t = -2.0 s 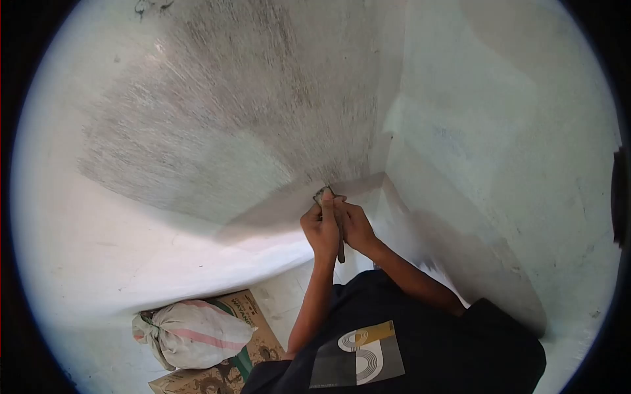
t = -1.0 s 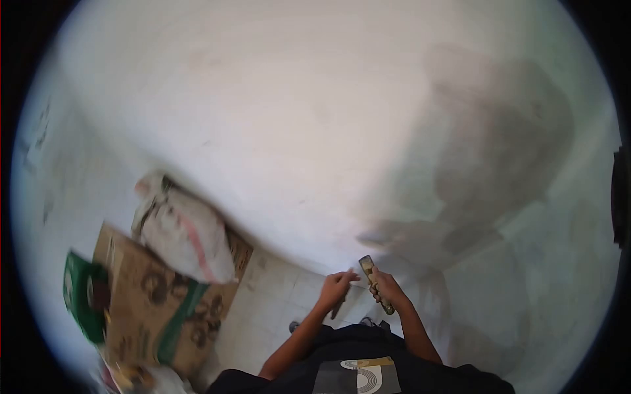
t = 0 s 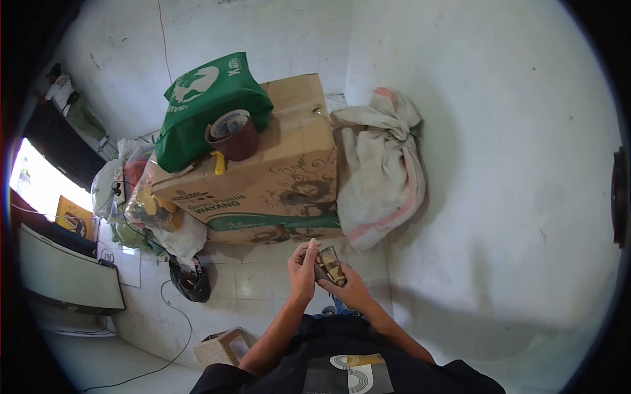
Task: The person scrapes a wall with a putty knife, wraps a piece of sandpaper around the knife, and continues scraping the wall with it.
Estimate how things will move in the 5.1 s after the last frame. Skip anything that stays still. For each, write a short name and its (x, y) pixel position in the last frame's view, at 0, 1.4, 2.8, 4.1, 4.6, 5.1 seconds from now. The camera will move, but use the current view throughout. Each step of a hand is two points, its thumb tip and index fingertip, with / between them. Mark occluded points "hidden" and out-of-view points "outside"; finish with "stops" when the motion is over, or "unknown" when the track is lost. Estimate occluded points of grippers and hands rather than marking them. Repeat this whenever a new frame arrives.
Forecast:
putty knife with green handle: (334, 271) (262, 148) (223, 310) (261, 326) (222, 383) (220, 392)
small folded worn sandpaper: (317, 271) (271, 138) stops
roll of maroon sandpaper: (234, 136) (234, 138) (223, 271) (257, 259) (244, 324) (234, 338)
left hand: (312, 243)/(320, 245) (205, 144)/(199, 143) (167, 236)/(184, 248) (146, 261)/(168, 250) (204, 343)/(210, 343) (170, 351)/(238, 361)
right hand: (321, 283)/(329, 267) (249, 144)/(264, 141) (223, 288)/(228, 290) (250, 309)/(263, 315) (208, 365)/(228, 365) (209, 375)/(221, 375)

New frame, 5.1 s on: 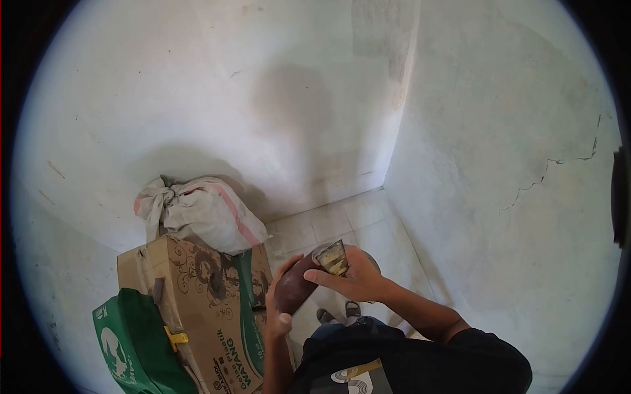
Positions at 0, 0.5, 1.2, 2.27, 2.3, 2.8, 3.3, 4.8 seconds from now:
putty knife with green handle: (336, 264) (303, 281) (266, 278) (252, 260) (254, 259) (248, 268) (253, 283) (215, 310)
roll of maroon sandpaper: (298, 283) (262, 284) (232, 294) (231, 288) (231, 289) (231, 297) (220, 306) (235, 323)
left hand: (286, 315)/(299, 260) (262, 294)/(254, 272) (228, 294)/(228, 280) (225, 284)/(215, 261) (225, 285)/(217, 262) (223, 291)/(238, 291) (213, 300)/(226, 300) (237, 321)/(237, 315)
right hand: (311, 275)/(314, 269) (282, 293)/(286, 282) (241, 282)/(251, 280) (232, 273)/(240, 269) (232, 273)/(241, 269) (229, 285)/(237, 283) (233, 300)/(239, 298) (211, 329)/(212, 318)

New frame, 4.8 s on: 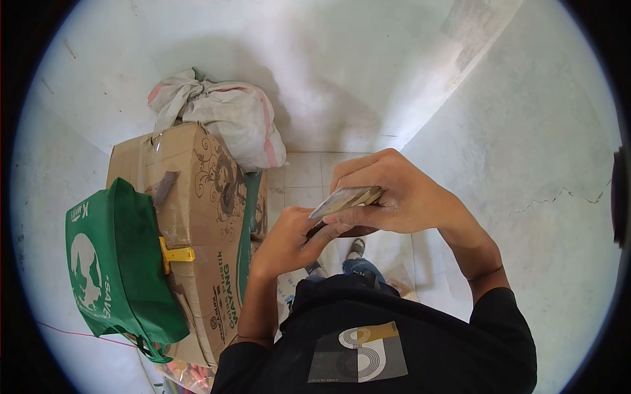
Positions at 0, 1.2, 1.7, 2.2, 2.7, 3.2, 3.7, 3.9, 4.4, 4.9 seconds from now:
putty knife with green handle: (357, 197) (363, 159) (347, 164) (353, 166) (354, 182) (357, 168) (405, 137) (386, 177) (386, 184) (380, 184)
roll of maroon sandpaper: (335, 229) (306, 184) (300, 195) (303, 197) (308, 208) (316, 202) (310, 221) (293, 217) (299, 207) (313, 208)
left hand: (343, 226)/(339, 218) (293, 168)/(307, 170) (304, 193)/(306, 179) (298, 187)/(303, 182) (311, 227)/(309, 197) (331, 214)/(325, 193) (319, 232)/(316, 210) (302, 230)/(299, 203) (313, 224)/(308, 191) (325, 227)/(324, 195)
right hand: (339, 227)/(340, 210) (358, 159)/(361, 164) (346, 183)/(336, 155) (346, 187)/(331, 150) (353, 208)/(360, 171) (360, 189)/(376, 158) (407, 149)/(421, 134) (392, 188)/(410, 165) (395, 196)/(416, 169) (391, 195)/(406, 166)

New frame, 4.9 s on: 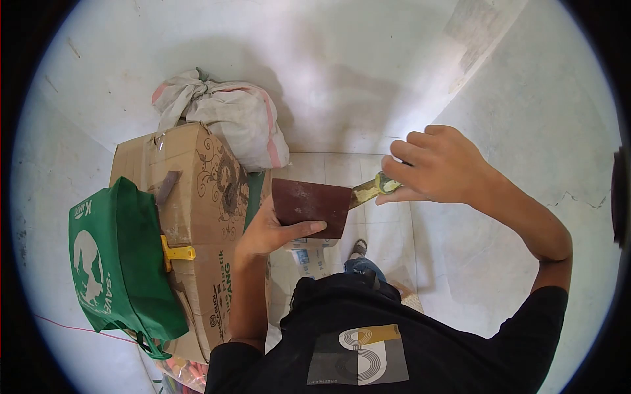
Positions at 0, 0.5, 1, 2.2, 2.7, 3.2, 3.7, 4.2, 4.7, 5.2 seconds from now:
putty knife with green handle: (377, 187) (419, 54) (395, 188) (371, 190) (436, 41) (423, 120) (441, 121) (409, 130) (407, 133) (399, 138)
roll of maroon sandpaper: (311, 210) (339, 252) (296, 214) (338, 221) (361, 235) (336, 188) (261, 206) (53, 193) (136, 186) (125, 173)
square piece of maroon sandpaper: hidden hidden hidden hidden hidden hidden (369, 144) (355, 156) (357, 161) (352, 164)
left hand: (322, 229)/(321, 198) (344, 249)/(342, 223) (308, 232)/(307, 212) (340, 239)/(346, 212) (375, 243)/(374, 223) (355, 202)/(349, 182) (269, 197)/(265, 184) unknown
right hand: (388, 198)/(404, 169) (425, 78)/(438, 78) (407, 196)/(418, 168) (395, 173)/(387, 165) (445, 50)/(456, 51) (395, 169)/(414, 145) (407, 133)/(418, 144) (382, 144)/(393, 154) (382, 150)/(392, 157) (375, 153)/(386, 160)

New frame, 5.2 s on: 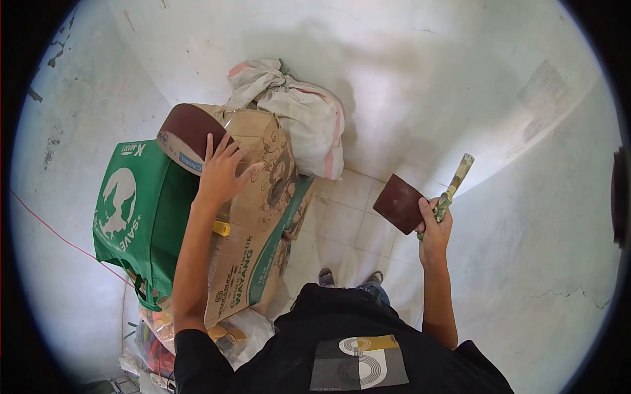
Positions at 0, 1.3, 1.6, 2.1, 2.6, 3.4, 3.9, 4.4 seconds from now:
putty knife with green handle: (449, 194) (458, 194) (458, 191) (472, 208) (520, 189) (515, 146) (520, 144) (520, 144)
roll of maroon sandpaper: (192, 138) (236, 139) (239, 138) (293, 141) hidden hidden hidden hidden
square piece of maroon sandpaper: (400, 204) (408, 206) (409, 209) (427, 211) (487, 172) (513, 148) stops
left hand: (255, 167)/(245, 150) (227, 119)/(223, 122) (236, 126)/(227, 125) (433, 214)/(432, 205) (492, 181)/(490, 178) (516, 138)/(510, 150) (514, 142)/(511, 147) (514, 143)/(512, 138)
right hand: (424, 201)/(431, 210) (434, 198)/(438, 203) (434, 199)/(438, 201) (462, 203)/(462, 205) (521, 187)/(520, 184) (518, 145)/(512, 150) (523, 143)/(517, 149) (524, 142)/(518, 149)

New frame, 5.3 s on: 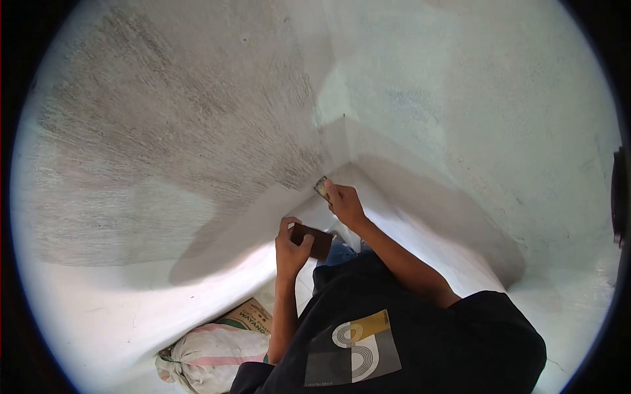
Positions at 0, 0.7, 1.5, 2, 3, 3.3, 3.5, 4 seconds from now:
putty knife with green handle: (324, 190) (299, 203) (300, 198) (298, 199) (296, 201) (284, 200) stops
left hand: (307, 235)/(299, 224) (299, 209)/(302, 204) (296, 198)/(306, 212) (294, 196)/(304, 211) (293, 198)/(302, 213) (283, 195)/(295, 213) (281, 196)/(292, 215) (282, 200)/(297, 217)
right hand: (326, 181)/(330, 204) (300, 199)/(304, 212) (307, 192)/(306, 208) (306, 194)/(303, 210) (303, 194)/(300, 208) (293, 194)/(295, 210) (290, 187)/(293, 206) (292, 193)/(296, 211)

